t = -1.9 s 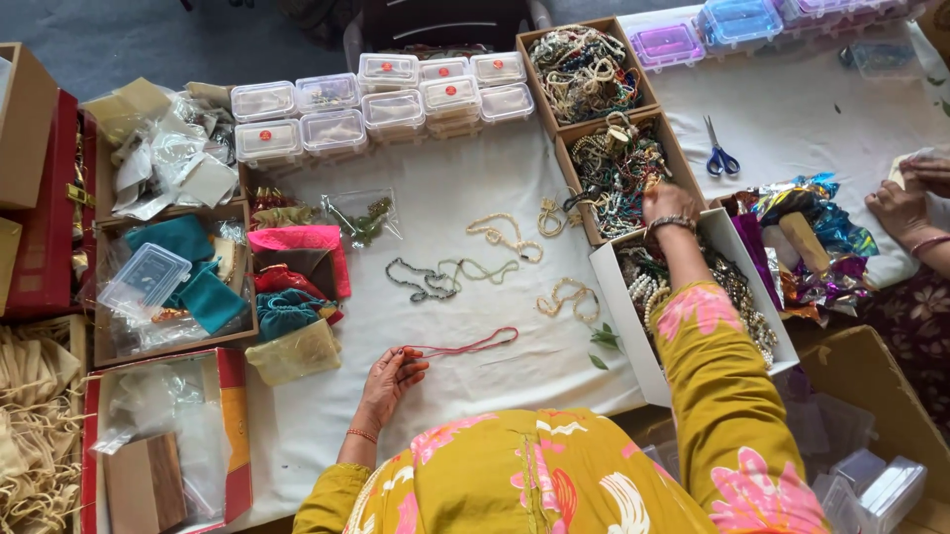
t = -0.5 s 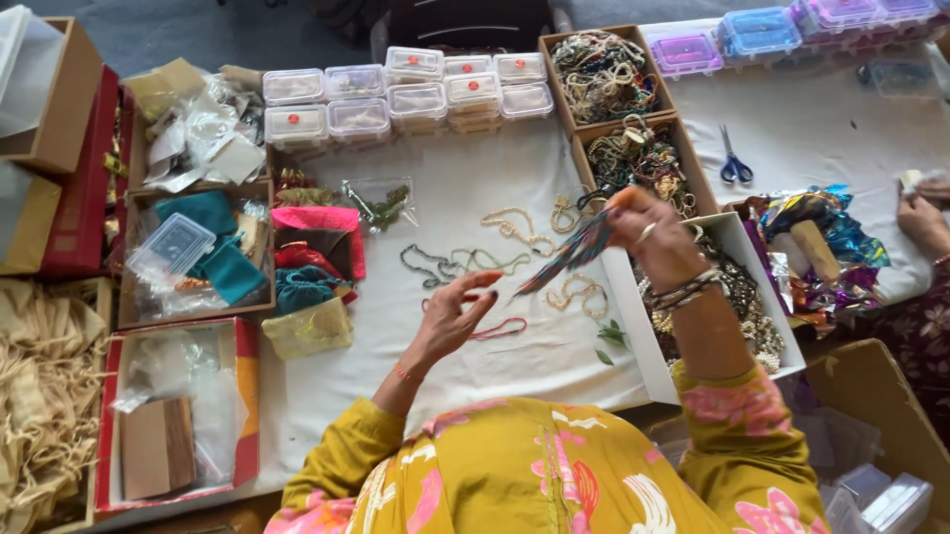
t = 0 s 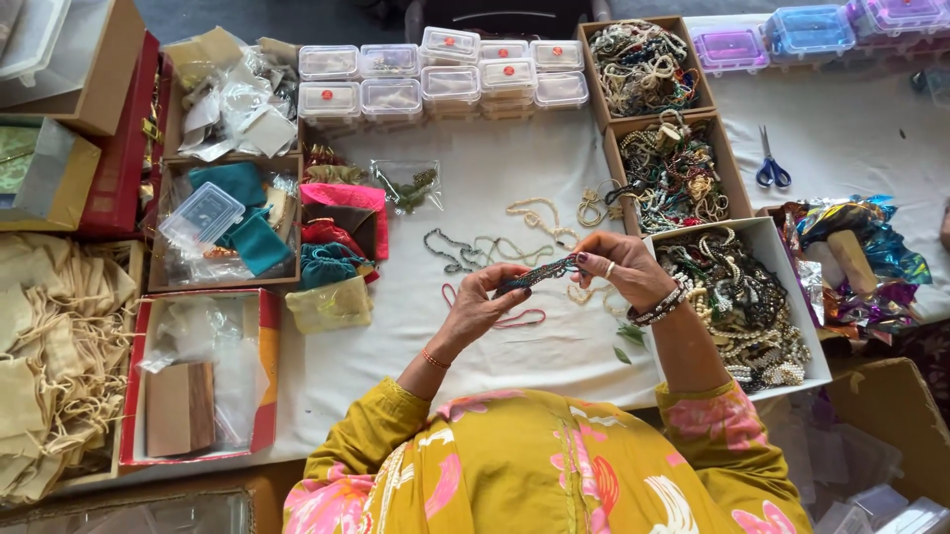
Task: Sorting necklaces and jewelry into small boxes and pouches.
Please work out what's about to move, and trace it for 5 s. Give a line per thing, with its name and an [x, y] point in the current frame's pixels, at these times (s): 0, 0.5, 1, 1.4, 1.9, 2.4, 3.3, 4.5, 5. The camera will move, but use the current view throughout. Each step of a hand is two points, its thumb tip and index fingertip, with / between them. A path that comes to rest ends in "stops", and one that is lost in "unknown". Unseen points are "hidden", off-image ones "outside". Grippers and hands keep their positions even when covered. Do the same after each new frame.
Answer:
multicolored beaded fringe necklace: [537, 274] [528, 269] [506, 295] [510, 292] [518, 295] [513, 297] [516, 296] [513, 303] [511, 292]
left hand: [525, 294]/[530, 272] [486, 285]/[487, 275] [467, 323]/[469, 317] [501, 313]/[501, 312] [503, 302]/[501, 299] [494, 295]/[493, 295] [510, 297]/[510, 285] [500, 309]/[500, 320] [482, 304]/[485, 297]
right hand: [586, 258]/[576, 260] [582, 254]/[577, 253] [557, 309]/[558, 306] [531, 318]/[533, 312] [535, 302]/[533, 296] [527, 296]/[524, 287] [523, 288]/[520, 280] [530, 294]/[535, 286] [539, 284]/[542, 277]

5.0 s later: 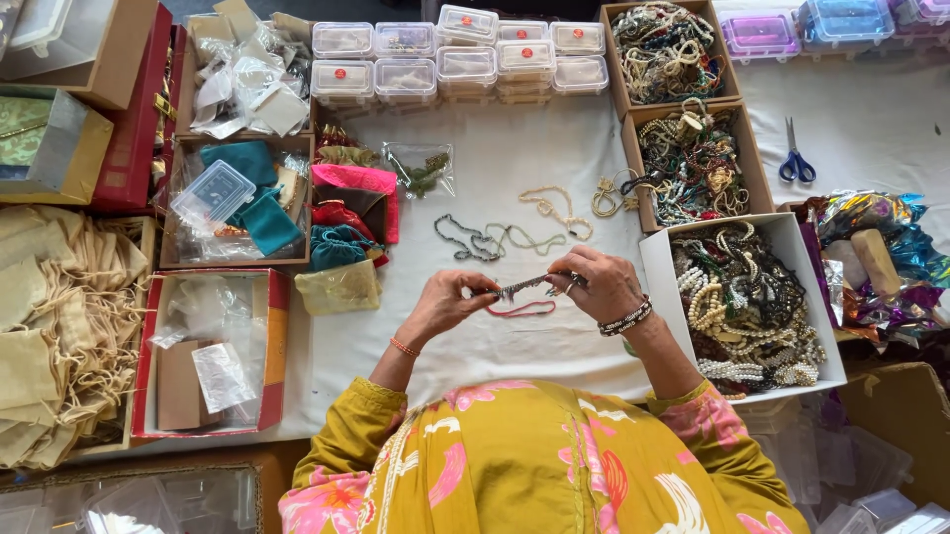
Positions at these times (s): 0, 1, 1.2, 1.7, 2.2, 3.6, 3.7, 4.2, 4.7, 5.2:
multicolored beaded fringe necklace: [522, 286] [523, 281] [515, 278] [507, 272] [518, 266] [521, 275] [520, 278] [495, 279] [487, 279] [517, 264]
left hand: [492, 297]/[496, 289] [490, 289]/[490, 291] [479, 277]/[476, 272] [453, 268]/[451, 263] [449, 271]/[445, 264] [446, 253]/[439, 249] [440, 253]/[435, 253] [431, 269]/[427, 265] [414, 286]/[414, 278] [414, 271]/[409, 267]
right hand: [551, 280]/[555, 272] [558, 269]/[562, 262] [551, 281]/[555, 274] [566, 267]/[565, 259] [576, 249]/[573, 243] [603, 280]/[608, 277] [605, 279]/[606, 274] [561, 279]/[563, 275] [556, 272]/[559, 271] [636, 234]/[637, 232]

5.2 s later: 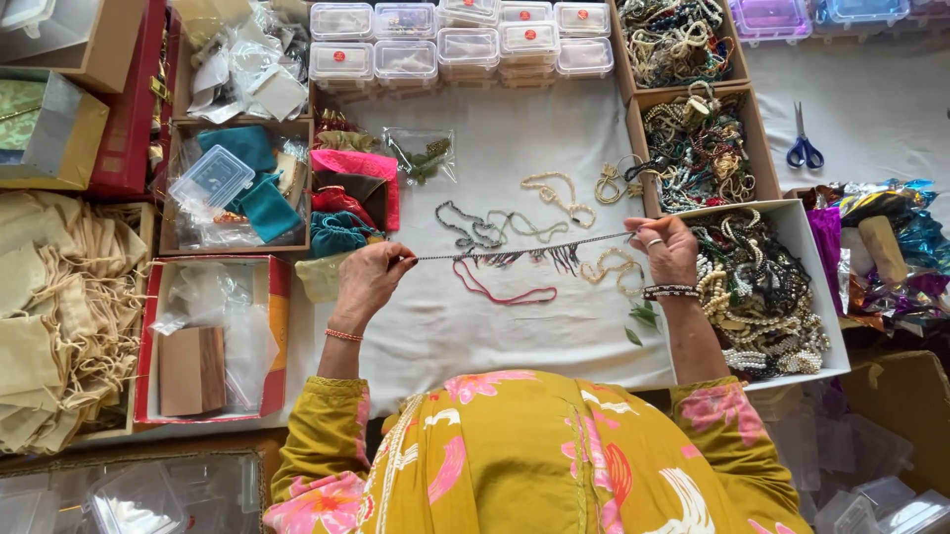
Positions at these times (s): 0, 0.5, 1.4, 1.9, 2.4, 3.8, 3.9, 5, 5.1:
multicolored beaded fringe necklace: [520, 257] [515, 249] [513, 233] [520, 244] [514, 235] [501, 253] [501, 250] [512, 255] [513, 269]
left hand: [416, 263]/[411, 259] [404, 244]/[385, 244] [380, 230]/[383, 226] [384, 229]/[373, 230] [329, 206]/[347, 213] [377, 214]/[378, 198] stops
right hand: [641, 227]/[642, 225] [658, 231]/[661, 223] [662, 220]/[662, 209] [695, 222]/[695, 211] [715, 212]/[709, 201] [651, 237]/[651, 215] [652, 235]/[651, 214] [686, 219]/[689, 212] [692, 219]/[691, 212]

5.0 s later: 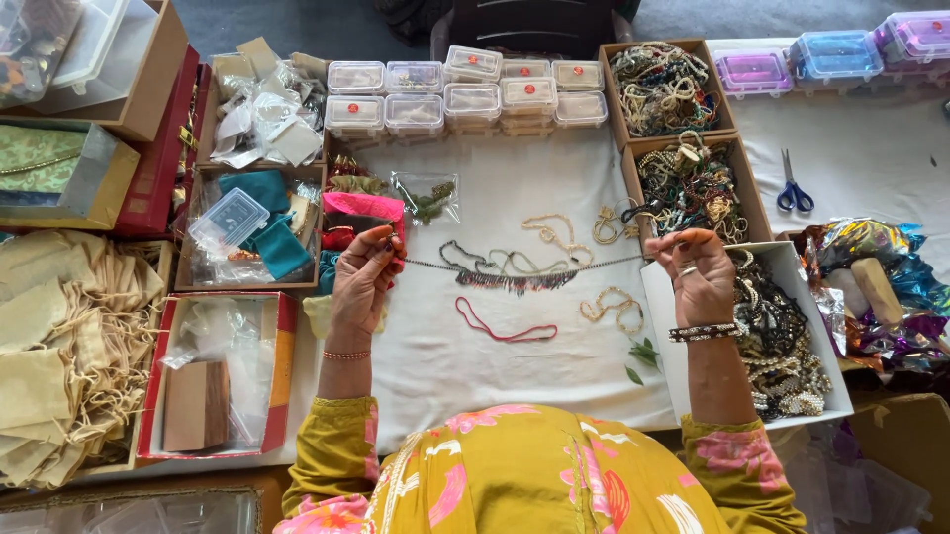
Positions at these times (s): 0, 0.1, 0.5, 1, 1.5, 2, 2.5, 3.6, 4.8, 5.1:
multicolored beaded fringe necklace: [515, 280] [516, 294] [513, 319] [532, 344] [528, 346] [534, 343] [533, 343] [547, 325] [510, 280] [515, 308]
left hand: [389, 248]/[389, 230] [389, 248]/[390, 231] [443, 275]/[455, 258] [532, 314]/[542, 301] [531, 311]/[537, 309] [531, 311]/[538, 290] [531, 315]/[536, 276] [534, 329]/[531, 327] [450, 307]/[458, 300] [446, 358]/[447, 357]
right hand: [679, 245]/[681, 239] [685, 245]/[683, 238] [618, 277]/[616, 268] [550, 314]/[547, 306] [543, 315]/[543, 299] [553, 302]/[552, 293] [547, 312]/[541, 301] [579, 285]/[578, 277] [636, 284]/[634, 280] [622, 328]/[621, 325]

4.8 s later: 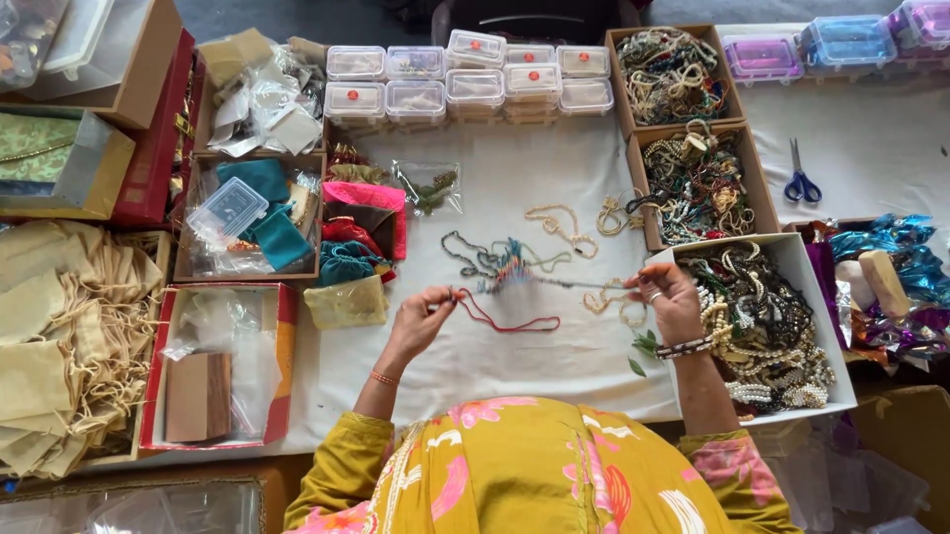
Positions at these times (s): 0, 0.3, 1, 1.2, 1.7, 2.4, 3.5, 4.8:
multicolored beaded fringe necklace: [514, 273] [518, 301] [518, 306] [519, 305] [523, 304] [548, 301] [545, 326] [556, 308]
red bead necklace: [506, 322] [506, 322] [506, 322] [506, 322] [506, 322] [506, 322] [577, 347] hidden
left hand: [453, 300]/[461, 293] [448, 350]/[449, 350] [434, 353]/[437, 352] [435, 347]/[440, 344] [433, 335]/[435, 335] [440, 287]/[441, 287] [547, 323]/[553, 317] [556, 310]/[563, 303]
right hand: [641, 278]/[640, 273] [626, 321]/[624, 318] [624, 354]/[623, 348] [622, 352]/[621, 345] [641, 338]/[632, 330] [698, 286]/[698, 279] [549, 335]/[548, 324] [606, 293]/[600, 276]

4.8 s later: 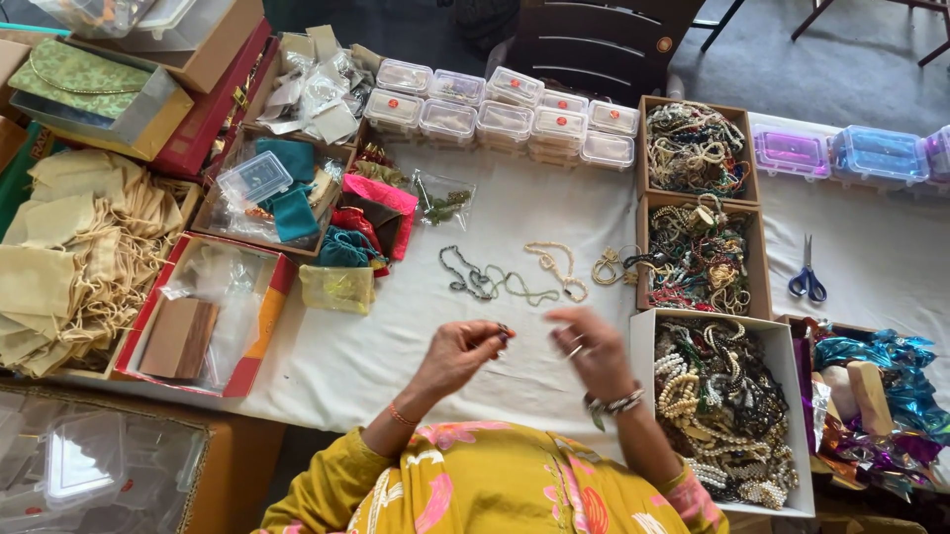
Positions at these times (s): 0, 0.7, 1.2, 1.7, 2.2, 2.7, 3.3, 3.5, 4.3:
multicolored beaded fringe necklace: [502, 335] [526, 363] [496, 378] [507, 269] [502, 324] stops
left hand: [501, 337]/[510, 332] [523, 370]/[525, 374] [483, 336]/[492, 336] [413, 271]/[423, 272] [400, 364]/[404, 363] [395, 380]/[388, 378] [447, 354]/[444, 351] [443, 354]/[441, 350] [455, 342]/[453, 338]
right hand: [554, 333]/[552, 315] [529, 379]/[523, 355] [564, 355]/[565, 350] [653, 288]/[653, 282] [607, 388]/[607, 384] [606, 417]/[604, 414] [546, 366]/[552, 364] [548, 368]/[554, 366] [576, 335]/[570, 335]

